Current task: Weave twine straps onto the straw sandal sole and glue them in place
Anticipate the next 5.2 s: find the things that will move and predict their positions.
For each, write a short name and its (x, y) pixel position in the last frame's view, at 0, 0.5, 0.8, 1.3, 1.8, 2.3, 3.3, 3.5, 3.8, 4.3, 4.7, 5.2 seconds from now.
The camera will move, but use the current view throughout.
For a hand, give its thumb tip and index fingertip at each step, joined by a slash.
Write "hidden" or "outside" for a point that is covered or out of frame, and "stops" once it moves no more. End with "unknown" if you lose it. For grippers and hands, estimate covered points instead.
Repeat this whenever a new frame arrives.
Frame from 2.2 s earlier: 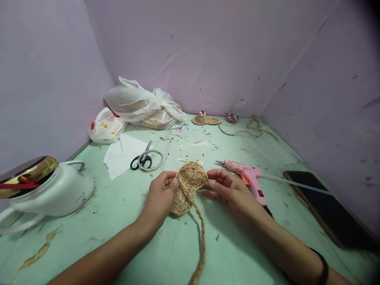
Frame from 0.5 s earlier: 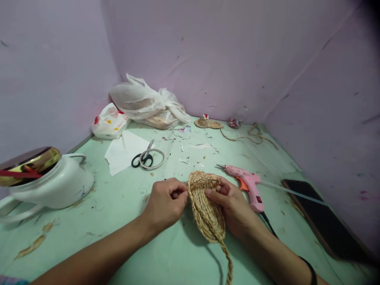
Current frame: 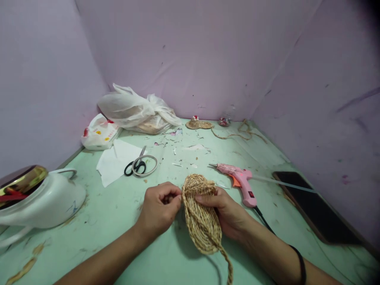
woven straw sandal: (201, 215) (199, 210) (200, 211) (196, 211) (197, 210) (195, 208) (200, 214) (199, 215) (196, 214) (198, 211) stops
braided twine piece: (229, 270) (225, 267) (228, 268) (227, 268) (224, 255) (224, 255) (224, 255) (224, 255) (216, 247) (227, 279) (259, 256) (244, 244)
left hand: (182, 197)/(183, 202) (183, 195)/(183, 192) (175, 190)/(177, 186) (177, 194)/(181, 194) unknown
right hand: (196, 201)/(192, 192) (194, 199)/(192, 192) (196, 197)/(194, 178) (196, 194)/(196, 175) (198, 192)/(200, 173) (209, 206)/(205, 174) unknown

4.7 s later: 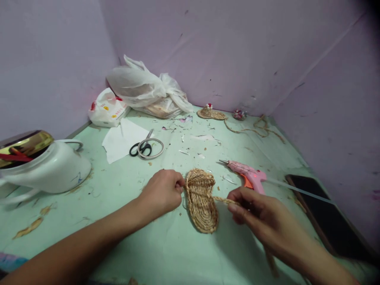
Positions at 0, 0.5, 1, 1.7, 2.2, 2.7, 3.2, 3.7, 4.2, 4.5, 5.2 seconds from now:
woven straw sandal: (201, 200) (201, 201) (201, 200) (207, 204) (208, 202) (207, 201) (203, 200) (202, 201) (200, 199) (203, 199) (205, 202)
braided twine piece: (269, 257) (249, 241) (229, 233) (238, 235) (250, 234) (229, 195) (221, 190) (217, 188) (216, 187) (224, 190) (225, 188)
left hand: (178, 190)/(185, 193) (190, 192)/(182, 206) (192, 198)/(185, 207) (204, 188)/(205, 182) (204, 184)/(203, 185) (204, 180)/(199, 178) (194, 183)/(191, 186) (187, 191)/(191, 189) (187, 191)/(186, 173) (192, 192)/(192, 176) (191, 196)/(201, 180)
right hand: (228, 206)/(228, 212) (219, 185)/(215, 190) (215, 190)/(212, 190) (215, 192)/(214, 192) (221, 195)/(223, 195) (220, 194)/(218, 195) (219, 191)/(217, 192) (219, 191)/(215, 193) (215, 188)/(213, 186) (217, 190)/(219, 187) (213, 190)/(212, 184)

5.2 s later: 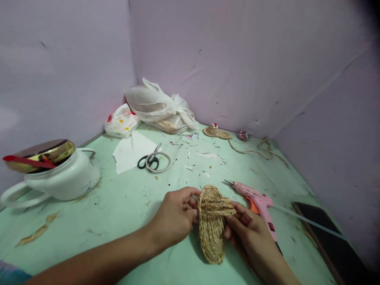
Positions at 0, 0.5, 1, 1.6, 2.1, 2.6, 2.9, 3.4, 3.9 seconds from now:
woven straw sandal: (212, 224) (209, 223) (213, 224) (210, 224) (204, 224) (197, 235) stops
braided twine piece: (233, 211) (227, 212) (226, 211) (223, 214) (246, 267) (246, 267) (251, 266) (224, 220) (222, 219)
left hand: (198, 216)/(208, 200) (192, 213)/(203, 202) (198, 213)/(203, 199) (195, 212)/(198, 198) (187, 208)/(192, 194) (167, 179)/(173, 171) (157, 161)/(157, 158) (149, 156)/(151, 151) (147, 152)/(142, 155)
right hand: (220, 212)/(218, 204) (222, 211)/(218, 205) (224, 211)/(220, 205) (223, 214)/(214, 202) (223, 218)/(222, 202) stops

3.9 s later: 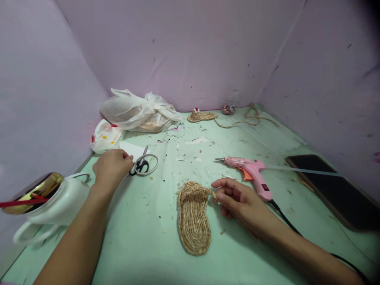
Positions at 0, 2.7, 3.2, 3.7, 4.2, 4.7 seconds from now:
black-handled scissors: (140, 162) (214, 250) (214, 255) (216, 260) (216, 254) (153, 196)
braided twine piece: (214, 196) (247, 266) (242, 266) (241, 267) (251, 272) (221, 171)
left hand: (134, 159)/(132, 163) outside/(219, 264) outside/(223, 280) outside outside (152, 214)/(153, 203)
right hand: (214, 196)/(213, 190) (216, 223)/(224, 229) (215, 233)/(226, 233) (215, 236)/(224, 235) (216, 236)/(225, 238) (234, 162)/(233, 159)

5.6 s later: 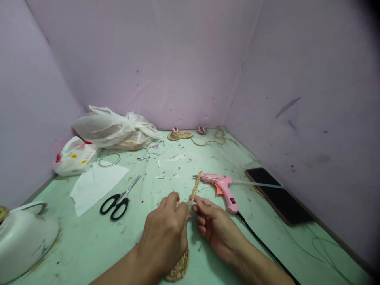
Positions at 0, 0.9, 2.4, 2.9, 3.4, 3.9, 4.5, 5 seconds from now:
thin white tape roll: (109, 160) (109, 160) (170, 185) (172, 186) (179, 195) (170, 184) (166, 187) (171, 184)
left hand: (182, 215)/(186, 216) (84, 183)/(90, 184) (169, 194)/(170, 198) (170, 196)/(170, 200) (174, 201)/(175, 208) (163, 200)/(171, 202) (164, 197)/(170, 199) (176, 197)/(181, 199)

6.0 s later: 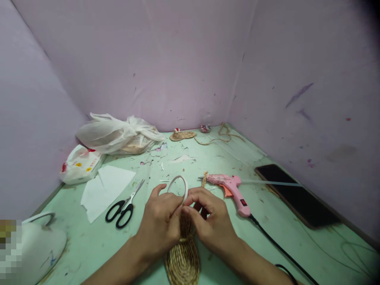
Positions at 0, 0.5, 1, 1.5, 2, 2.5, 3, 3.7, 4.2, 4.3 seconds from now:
thin white tape roll: (178, 191) (178, 191) (173, 188) (177, 189) (178, 189) (115, 172) (109, 176) stops
braided twine piece: (204, 180) (204, 181) (203, 182) (202, 181) (200, 182) (202, 188) (206, 186) (194, 195) (200, 188) (201, 187)
left hand: (178, 206)/(183, 217) (179, 204)/(183, 216) (177, 201)/(179, 213) (175, 200)/(181, 207) (176, 199)/(182, 206) (122, 171)/(125, 175) (201, 220)/(203, 224) (190, 204)/(186, 209) (196, 201)/(193, 220) (197, 202)/(193, 222)
right hand: (187, 206)/(185, 207) (185, 205)/(188, 204) (194, 197)/(194, 190) (192, 198)/(192, 205) (191, 205)/(193, 213) (214, 177)/(216, 174) (217, 180)/(218, 173) (193, 199)/(202, 179) (195, 201)/(202, 186) (194, 202)/(202, 188)

